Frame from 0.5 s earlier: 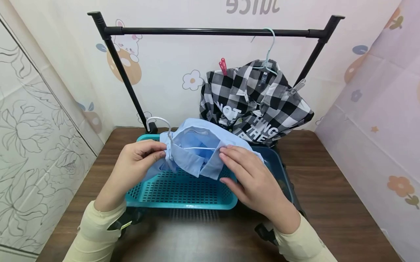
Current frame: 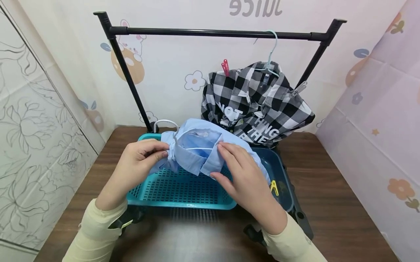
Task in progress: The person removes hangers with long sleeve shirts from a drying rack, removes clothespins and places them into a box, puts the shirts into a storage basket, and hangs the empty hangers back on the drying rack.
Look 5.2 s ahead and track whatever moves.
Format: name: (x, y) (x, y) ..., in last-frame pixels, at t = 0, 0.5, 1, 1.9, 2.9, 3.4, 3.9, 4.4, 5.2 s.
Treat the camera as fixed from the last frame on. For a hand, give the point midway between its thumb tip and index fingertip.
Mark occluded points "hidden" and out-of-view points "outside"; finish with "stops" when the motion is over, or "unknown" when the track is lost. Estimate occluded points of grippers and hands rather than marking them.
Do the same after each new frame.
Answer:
white wire hanger: (176, 146) (179, 148) (177, 148) (174, 147) (166, 143) (166, 142) (166, 144) (167, 143) (172, 144)
left hand: (175, 152) (178, 156) (175, 155) (171, 152) (164, 148) (163, 146) (165, 148) (163, 147) (168, 149)
right hand: (220, 161) (222, 159) (231, 158) (243, 155) (258, 151) (261, 154) (249, 151) (251, 149) (243, 153)

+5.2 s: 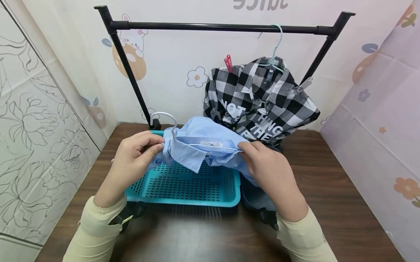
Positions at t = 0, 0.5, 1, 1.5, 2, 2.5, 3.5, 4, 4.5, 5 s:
white wire hanger: (174, 141) (177, 140) (171, 138) (165, 137) (164, 136) (164, 132) (162, 129) (163, 129) (167, 133) (172, 138)
left hand: (169, 147) (172, 148) (171, 147) (160, 143) (160, 138) (159, 133) (158, 132) (158, 131) (160, 133) (166, 137)
right hand: (246, 151) (252, 154) (260, 147) (264, 143) (265, 137) (261, 135) (255, 139) (240, 153) (228, 173) (225, 185)

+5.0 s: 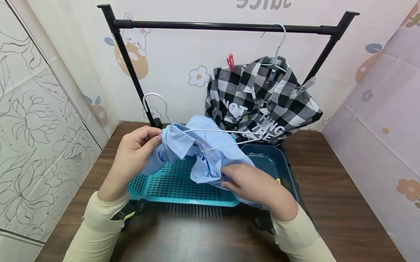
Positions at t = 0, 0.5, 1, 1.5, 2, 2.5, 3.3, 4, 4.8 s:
light blue long sleeve shirt: (207, 151) (208, 157) (209, 157) (208, 158) (207, 158) (207, 158) (204, 157) (201, 156) (198, 157)
white wire hanger: (175, 137) (178, 141) (180, 143) (183, 147) (185, 147) (196, 146) (215, 139) (232, 135) (249, 130)
left hand: (168, 136) (170, 140) (171, 143) (174, 145) (172, 145) (170, 144) (165, 143) (159, 143) (144, 133)
right hand: (227, 184) (252, 166) (254, 148) (243, 156) (247, 154) (260, 149) (278, 141) (292, 138) (310, 135)

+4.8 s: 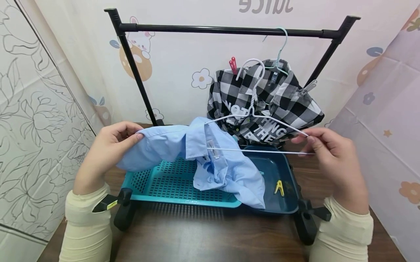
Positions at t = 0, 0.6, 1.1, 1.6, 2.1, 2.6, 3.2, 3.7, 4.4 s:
light blue long sleeve shirt: (201, 157) (198, 157) (198, 158) (201, 160) (205, 162) (207, 163) (204, 164) stops
white wire hanger: (251, 132) (262, 130) (268, 127) (274, 121) (269, 121) (265, 122) (263, 124) (263, 124) (260, 125)
left hand: (148, 134) (143, 131) (147, 135) (159, 139) (177, 156) (176, 168) (164, 130) (143, 93) (143, 78)
right hand: (312, 136) (324, 135) (334, 135) (340, 132) (333, 131) (327, 130) (327, 131) (326, 132) (324, 131)

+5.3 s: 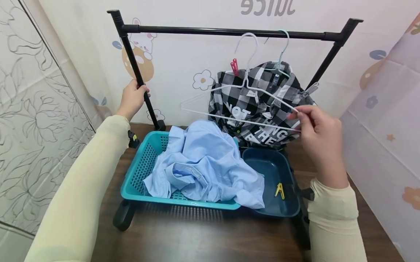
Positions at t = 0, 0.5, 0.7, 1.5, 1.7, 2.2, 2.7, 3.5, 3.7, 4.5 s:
white wire hanger: (243, 104) (228, 75) (223, 72) (208, 79) (207, 81) stops
left hand: (150, 83) (151, 85) (151, 86) (152, 89) (153, 90) (153, 90) (153, 91) stops
right hand: (304, 110) (287, 76) (281, 71) (259, 77) (257, 79) (255, 86) (251, 90) (254, 99) (260, 99) (273, 120)

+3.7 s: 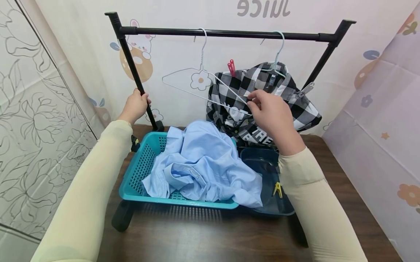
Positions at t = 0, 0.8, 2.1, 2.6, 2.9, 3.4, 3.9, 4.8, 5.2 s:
light blue long sleeve shirt: (201, 165) (201, 165) (201, 165) (201, 165) (201, 165) (201, 165) (203, 165) (201, 163) (193, 157)
left hand: (152, 94) (152, 94) (152, 98) (149, 103) (154, 116) (170, 137) (180, 157) (175, 163) (171, 155)
right hand: (257, 100) (269, 119) (260, 144) (261, 145) (260, 148) (255, 162) (250, 180) (248, 166) (228, 149)

